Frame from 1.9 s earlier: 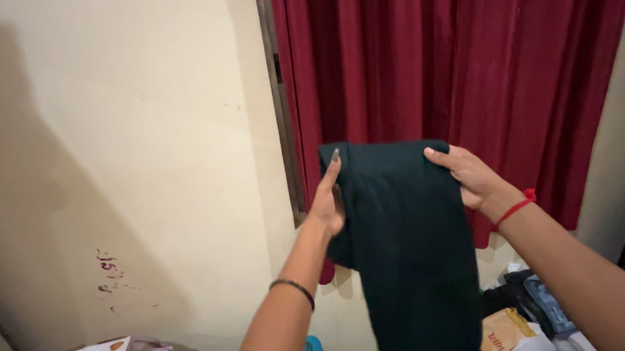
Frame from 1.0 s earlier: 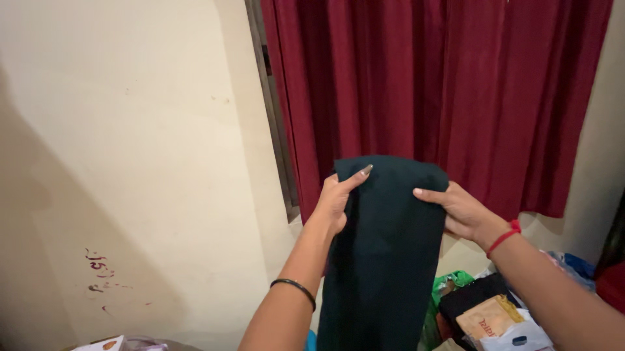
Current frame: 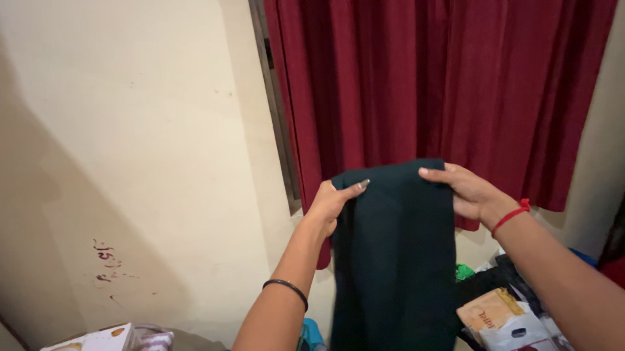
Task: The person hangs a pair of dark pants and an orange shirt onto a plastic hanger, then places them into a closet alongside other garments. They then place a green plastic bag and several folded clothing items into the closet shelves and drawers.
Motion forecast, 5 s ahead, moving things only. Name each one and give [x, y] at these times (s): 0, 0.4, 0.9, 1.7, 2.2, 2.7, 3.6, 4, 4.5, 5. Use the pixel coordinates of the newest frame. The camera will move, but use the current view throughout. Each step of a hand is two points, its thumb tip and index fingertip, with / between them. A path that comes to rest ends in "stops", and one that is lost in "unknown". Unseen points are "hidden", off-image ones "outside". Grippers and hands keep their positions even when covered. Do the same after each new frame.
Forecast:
dark green pants: [395, 255] [417, 251] [399, 248] [405, 253] [396, 282] [381, 254] [354, 259] [333, 260] [308, 282] [311, 278]
left hand: [366, 185]/[364, 184] [362, 180]/[360, 181] [363, 173]/[362, 172] [390, 194]/[352, 176] [418, 190]/[382, 162] [363, 175]/[367, 171] [345, 167]/[344, 163] [333, 170]/[331, 163] [373, 225]/[377, 213] [384, 283]/[379, 252]
right hand: [421, 172]/[416, 171] [431, 171]/[427, 160] [434, 165]/[431, 163] [406, 161]/[410, 163] [397, 182]/[393, 184] [390, 195]/[383, 169] [391, 196]/[421, 171] [334, 256]/[336, 237] [354, 229]/[339, 217] [371, 258]/[347, 246]

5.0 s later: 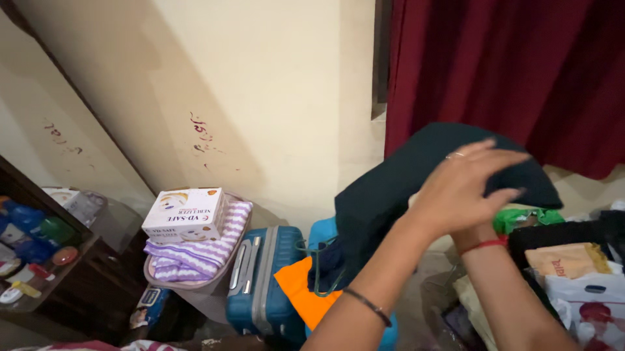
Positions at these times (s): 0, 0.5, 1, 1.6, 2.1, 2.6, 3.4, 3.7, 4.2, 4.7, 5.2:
dark green pants: [410, 175] [443, 202] [419, 243] [425, 255] [431, 253] [433, 246] [476, 204] [485, 207] [488, 200] [449, 229] [474, 234]
green plastic hanger: [322, 263] [322, 263] [322, 263] [331, 257] [330, 249] [316, 196] [466, 176] [509, 178] [513, 155] [544, 153] outside
left hand: [515, 194]/[522, 158] [362, 193]/[362, 177] [325, 251]/[314, 242] [329, 287]/[325, 293] [338, 280]/[339, 280] [318, 256]/[320, 255] [367, 221]/[372, 214] [382, 224]/[401, 205] [407, 228]/[399, 191] [443, 178]/[423, 197] [481, 179]/[453, 192]
right hand: [485, 169]/[457, 152] [479, 191]/[461, 172] [448, 235]/[434, 218] [453, 246]/[441, 231] [462, 245]/[449, 227] [476, 235]/[465, 216] [501, 185]/[478, 170] [527, 168]/[504, 149] [509, 174]/[488, 155] [491, 156]/[472, 153] [463, 143]/[471, 140]

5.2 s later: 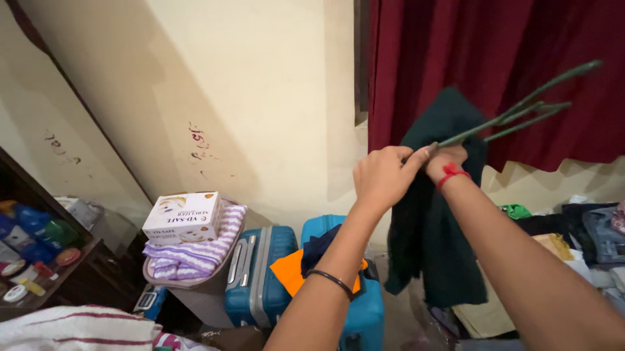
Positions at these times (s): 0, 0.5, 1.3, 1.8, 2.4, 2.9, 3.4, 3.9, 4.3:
dark green pants: [435, 205] [434, 211] [440, 203] [460, 192] [468, 195] [449, 228] [449, 225] [434, 168] [427, 168]
green plastic hanger: [508, 117] [455, 84] [450, 82] [428, 89] [425, 99] [448, 113] [430, 113] [401, 76] [382, 70]
left hand: [426, 148]/[411, 163] [380, 125]/[370, 158] [364, 110]/[358, 141] [348, 120]/[327, 152] [346, 123]/[330, 157] [372, 127]/[347, 160] [357, 131]/[345, 160] [325, 105]/[309, 140] [307, 98]/[291, 132]
right hand: [421, 132]/[428, 130] [454, 141]/[483, 137] [465, 129]/[461, 131] [487, 114]/[485, 115] [396, 162]/[437, 138] [410, 145]/[402, 146] [391, 154]/[396, 160] [455, 135]/[490, 114] [450, 148]/[461, 123]

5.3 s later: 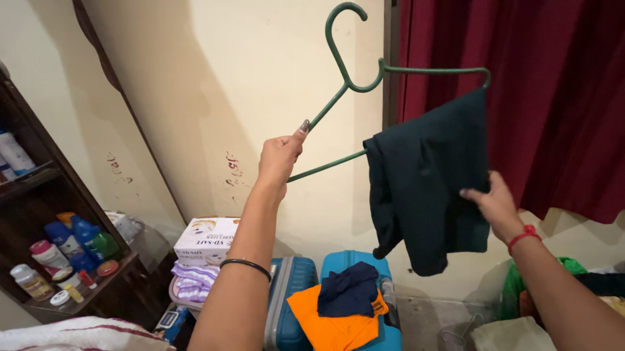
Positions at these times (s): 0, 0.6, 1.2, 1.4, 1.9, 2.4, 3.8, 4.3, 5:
dark green pants: [432, 180] [458, 207] [451, 236] [453, 246] [402, 239] [329, 220] [311, 239] [302, 244] [299, 233]
green plastic hanger: [371, 96] [393, 103] [404, 130] [400, 142] [385, 159] [372, 155] [357, 198] [353, 204] [355, 189]
orange shirt: [332, 324] [332, 324] [332, 324] [332, 324] [332, 324] [332, 324] [331, 333] [333, 326] [289, 279]
navy blue garment: [349, 291] [349, 291] [349, 291] [349, 291] [349, 291] [349, 291] [349, 291] [349, 291] [300, 266]
left hand: [306, 125]/[294, 158] [317, 130]/[299, 161] [332, 144]/[311, 173] [330, 156]/[313, 184] [315, 172]/[307, 176] [307, 198]/[296, 202] [317, 310]/[294, 313] [324, 313]/[322, 314] [295, 264]/[292, 270]
right hand: [462, 189]/[479, 170] [497, 114]/[492, 132] [468, 128]/[470, 125] [449, 139]/[451, 137] [428, 150]/[430, 151] [409, 157]/[413, 157] [386, 205]/[390, 207] [380, 210]/[385, 213] [382, 195]/[386, 198]

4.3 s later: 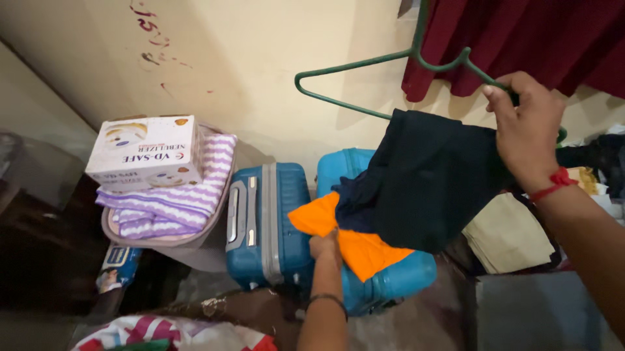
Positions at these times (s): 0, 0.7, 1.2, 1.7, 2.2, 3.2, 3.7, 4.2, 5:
dark green pants: [432, 177] [477, 165] [502, 119] [463, 219] [371, 178] [378, 186] [408, 247] stops
green plastic hanger: [435, 76] [454, 34] [449, 4] [397, 14] [347, 95] [361, 173] [330, 152] stops
orange shirt: [352, 244] [305, 206] [273, 170] [231, 140] [234, 160] [296, 161] [306, 141] [341, 142] [441, 156]
navy blue garment: [353, 203] [330, 190] [317, 209] stops
left hand: [335, 228]/[332, 229] [301, 179]/[296, 188] [259, 137]/[256, 150] [217, 106]/[217, 113] [211, 138]/[214, 143] [267, 149]/[273, 147] [270, 134]/[276, 129] [320, 115]/[323, 113] [379, 88]/[377, 89]
right hand: [489, 84]/[491, 91] [506, 54]/[507, 60] [504, 28]/[504, 33] [463, 37]/[455, 44] [386, 107]/[387, 111] [385, 182]/[380, 175] [372, 154]/[378, 139] [359, 151]/[363, 120] [497, 91]/[497, 67]

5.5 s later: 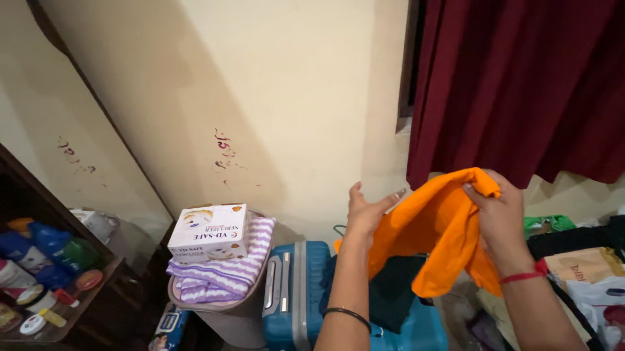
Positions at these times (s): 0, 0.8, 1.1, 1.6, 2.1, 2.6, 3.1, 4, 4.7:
dark green pants: [393, 291] [393, 291] [393, 291] [393, 291] [393, 291] [393, 291] [393, 291] [393, 291] [388, 263]
green plastic hanger: [340, 230] [340, 230] [340, 230] [340, 230] [340, 230] [340, 230] [340, 230] [340, 230] [377, 247]
orange shirt: [441, 229] [483, 205] [474, 210] [482, 200] [492, 232] [472, 246] [487, 195] [510, 206] [486, 257]
left hand: [398, 194]/[358, 182] [419, 201]/[419, 190] [422, 165]/[417, 158] [413, 164]/[404, 160] [492, 166]/[483, 154] [495, 158]/[469, 182] [505, 130]/[495, 142] [436, 174]/[436, 170] [371, 255]/[372, 252]
right hand: [465, 182]/[464, 173] [529, 141]/[524, 126] [534, 151]/[538, 132] [546, 156]/[543, 144] [520, 150]/[498, 138] [548, 158]/[550, 130] [465, 215]/[486, 192] [487, 203]/[480, 196] [450, 272]/[449, 262]

